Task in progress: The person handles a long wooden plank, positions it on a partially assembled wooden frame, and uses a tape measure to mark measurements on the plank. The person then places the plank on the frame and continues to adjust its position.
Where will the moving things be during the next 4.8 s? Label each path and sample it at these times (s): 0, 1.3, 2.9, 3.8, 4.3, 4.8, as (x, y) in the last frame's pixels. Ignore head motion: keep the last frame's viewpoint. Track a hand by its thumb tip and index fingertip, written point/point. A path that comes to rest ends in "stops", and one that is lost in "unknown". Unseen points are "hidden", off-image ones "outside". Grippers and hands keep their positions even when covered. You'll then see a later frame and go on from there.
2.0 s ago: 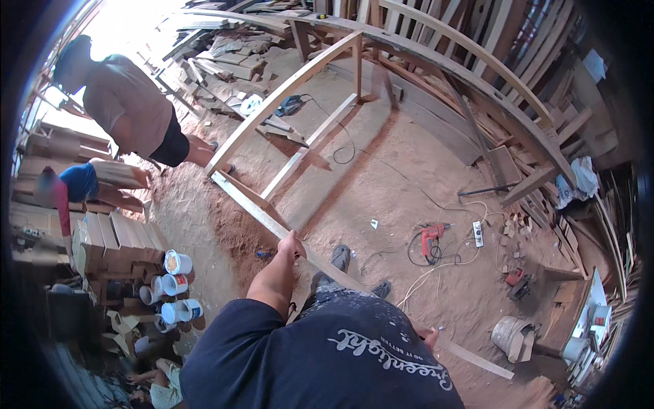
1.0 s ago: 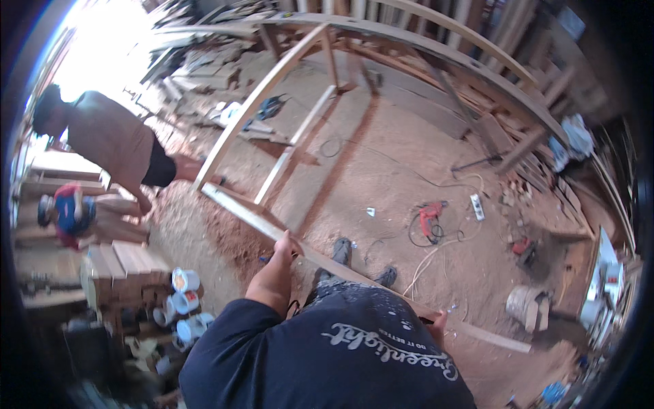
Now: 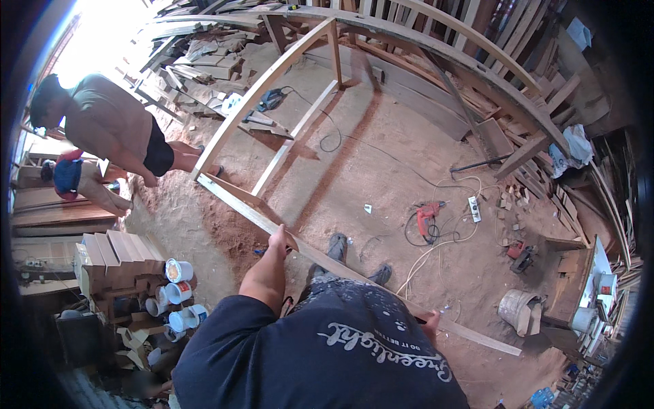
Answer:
long wooden plank: (344, 272) (342, 270) (370, 287) (350, 274) (347, 269) (349, 267)
right hand: (413, 317)/(430, 309) (423, 313)/(432, 309) (424, 308)/(417, 307) (410, 316)/(415, 314) (418, 317)/(437, 309) (422, 310)/(429, 306)

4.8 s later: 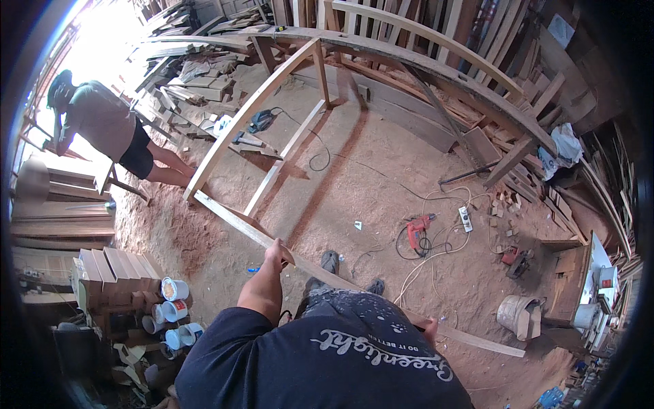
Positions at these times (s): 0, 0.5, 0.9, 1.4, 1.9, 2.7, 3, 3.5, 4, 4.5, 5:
long wooden plank: (339, 282) (344, 283) (346, 286) (348, 286) (354, 281) (363, 279) (362, 277) (355, 275) (353, 280) (363, 289) (358, 304)
left hand: (279, 237)/(282, 243) (279, 236)/(281, 242) (280, 237)/(280, 243) (281, 236)/(283, 242) (287, 233)/(288, 238) (272, 224)/(288, 230) (272, 225)/(290, 233) (279, 231)/(293, 237) (286, 238)/(293, 242) (295, 251)/(302, 254) (284, 265)/(302, 265)
right hand: (416, 320)/(423, 317) (415, 321)/(424, 315) (427, 319)/(422, 315) (422, 317)/(424, 315) (443, 313)/(432, 308) (452, 311)/(445, 307) (454, 309)/(446, 306) (452, 310)/(444, 305) (452, 310)/(444, 306) (444, 314)/(437, 310) (442, 327)/(434, 318)

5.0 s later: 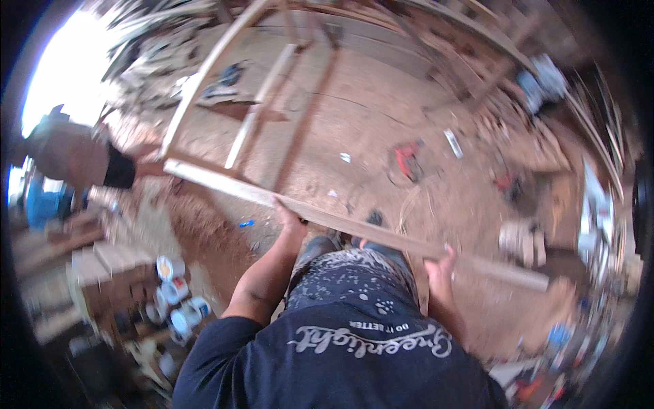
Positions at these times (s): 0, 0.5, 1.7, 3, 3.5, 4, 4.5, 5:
long wooden plank: (358, 228) (393, 242) (364, 240) (355, 247) (388, 266) (408, 268) stops
left hand: (272, 198)/(291, 198) (262, 189)/(279, 191) (332, 211)/(331, 214) (313, 212)/(315, 217) (306, 208)/(315, 214) (312, 212)/(310, 208) (309, 206)/(310, 210) (307, 205)/(309, 209)
right hand: (450, 245)/(439, 237) (464, 260)/(452, 254) (483, 283)/(476, 277) (469, 288)/(462, 280) (444, 290)/(457, 283) (460, 283)/(456, 281) stops

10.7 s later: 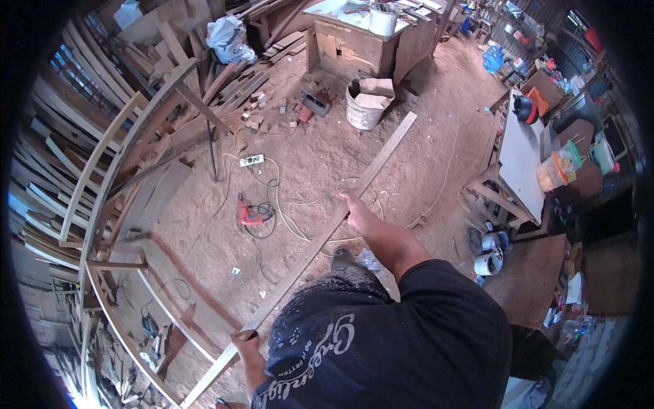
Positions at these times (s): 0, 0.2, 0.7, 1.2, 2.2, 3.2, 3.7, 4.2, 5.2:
long wooden plank: (305, 259) (305, 259) (304, 259) (305, 259) (305, 258) (280, 289) (273, 298) stops

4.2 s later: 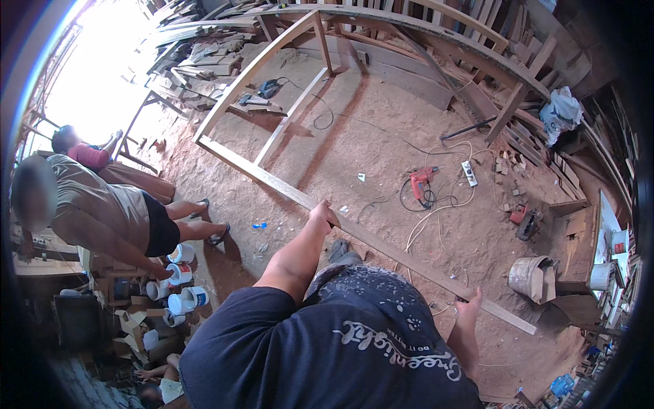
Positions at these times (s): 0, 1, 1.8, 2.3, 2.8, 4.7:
long wooden plank: (364, 235) (361, 235) (361, 237) (360, 238) (394, 257) (395, 255)
right hand: (481, 286)/(473, 286) (476, 288)/(470, 285) (476, 289)/(470, 285) (465, 292)/(469, 286) (466, 284)/(470, 281) (455, 292)/(464, 286)

